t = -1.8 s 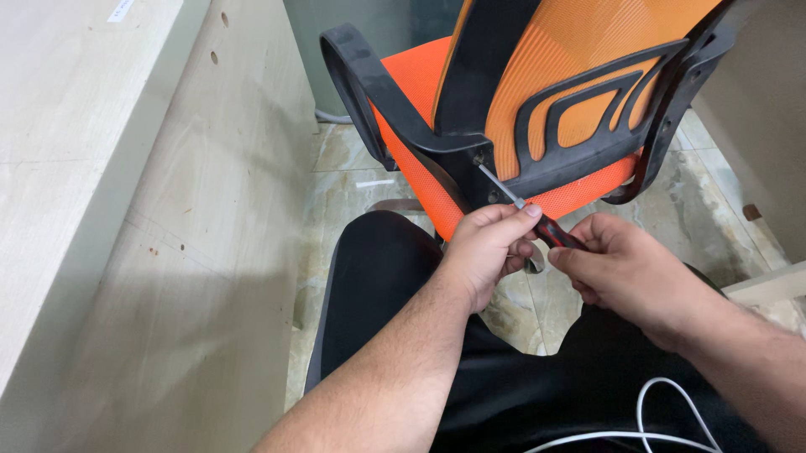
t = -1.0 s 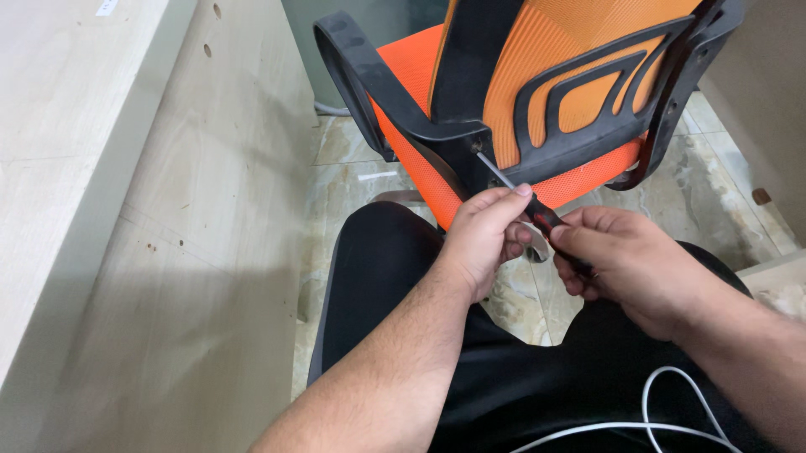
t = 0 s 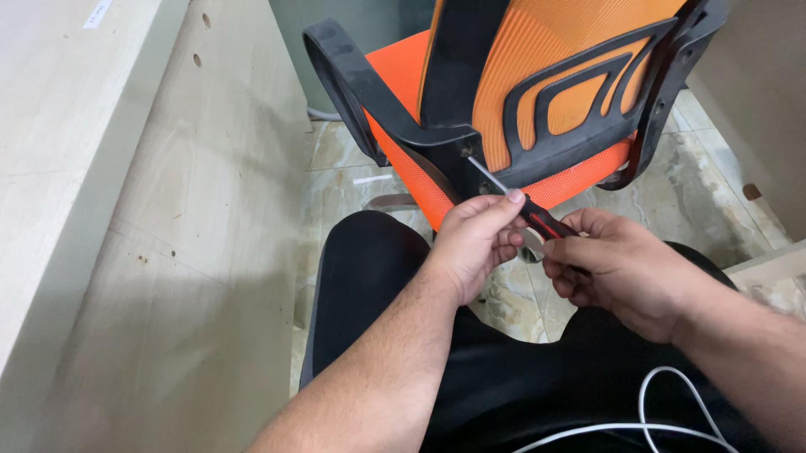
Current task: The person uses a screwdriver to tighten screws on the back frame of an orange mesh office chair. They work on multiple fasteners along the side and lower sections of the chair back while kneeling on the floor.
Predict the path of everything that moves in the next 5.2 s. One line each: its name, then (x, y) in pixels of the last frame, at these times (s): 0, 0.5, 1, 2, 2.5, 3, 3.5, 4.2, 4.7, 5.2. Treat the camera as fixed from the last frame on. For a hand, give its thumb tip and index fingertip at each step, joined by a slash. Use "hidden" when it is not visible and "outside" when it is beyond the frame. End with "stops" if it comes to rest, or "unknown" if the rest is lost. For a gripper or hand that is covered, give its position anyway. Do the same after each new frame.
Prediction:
right hand: (550, 241)/(550, 247) (554, 234)/(549, 243) (550, 237)/(544, 244) (542, 239)/(540, 244) (544, 240)/(543, 246) (550, 235)/(548, 245) (552, 229)/(539, 249) (561, 229)/(525, 250) (561, 234)/(531, 262) (559, 234)/(525, 262)

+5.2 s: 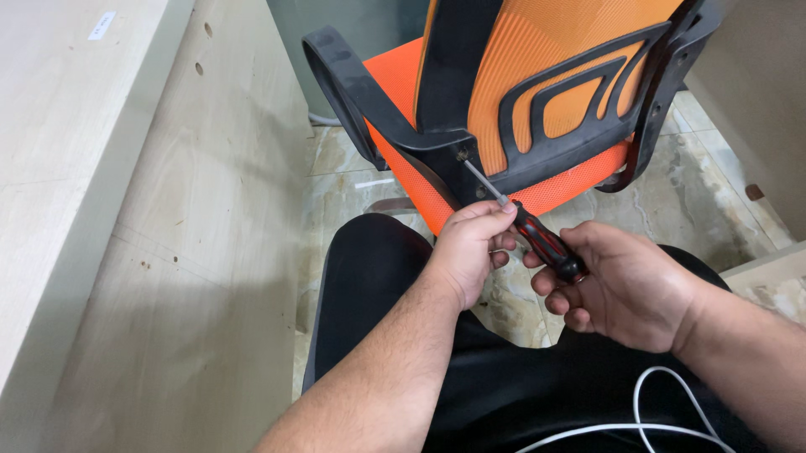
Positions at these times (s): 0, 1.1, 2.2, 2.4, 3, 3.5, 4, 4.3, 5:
right hand: (560, 233)/(526, 262) (575, 231)/(544, 248) (562, 230)/(552, 235) (575, 228)/(548, 242) (572, 219)/(535, 245) (559, 227)/(532, 246) (556, 225)/(530, 250) (558, 234)/(544, 241) (555, 228)/(521, 249)

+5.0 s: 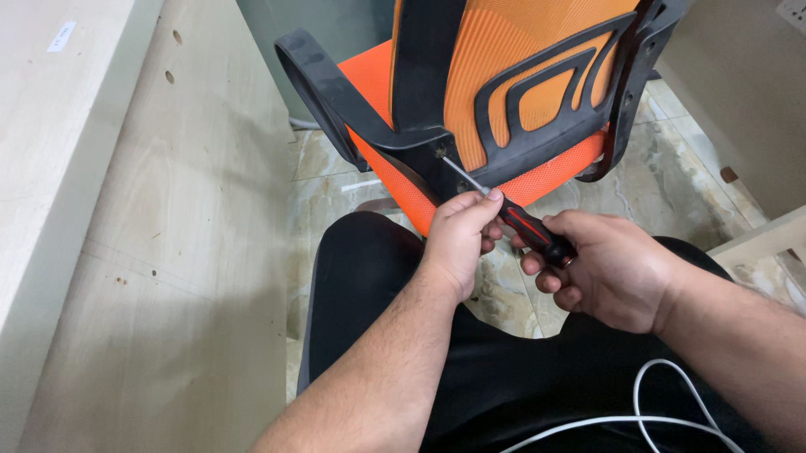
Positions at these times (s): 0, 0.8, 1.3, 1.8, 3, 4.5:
right hand: (543, 221)/(511, 242) (549, 223)/(543, 231) (540, 230)/(535, 227) (551, 225)/(545, 222) (562, 213)/(550, 226) (552, 228)/(539, 236)

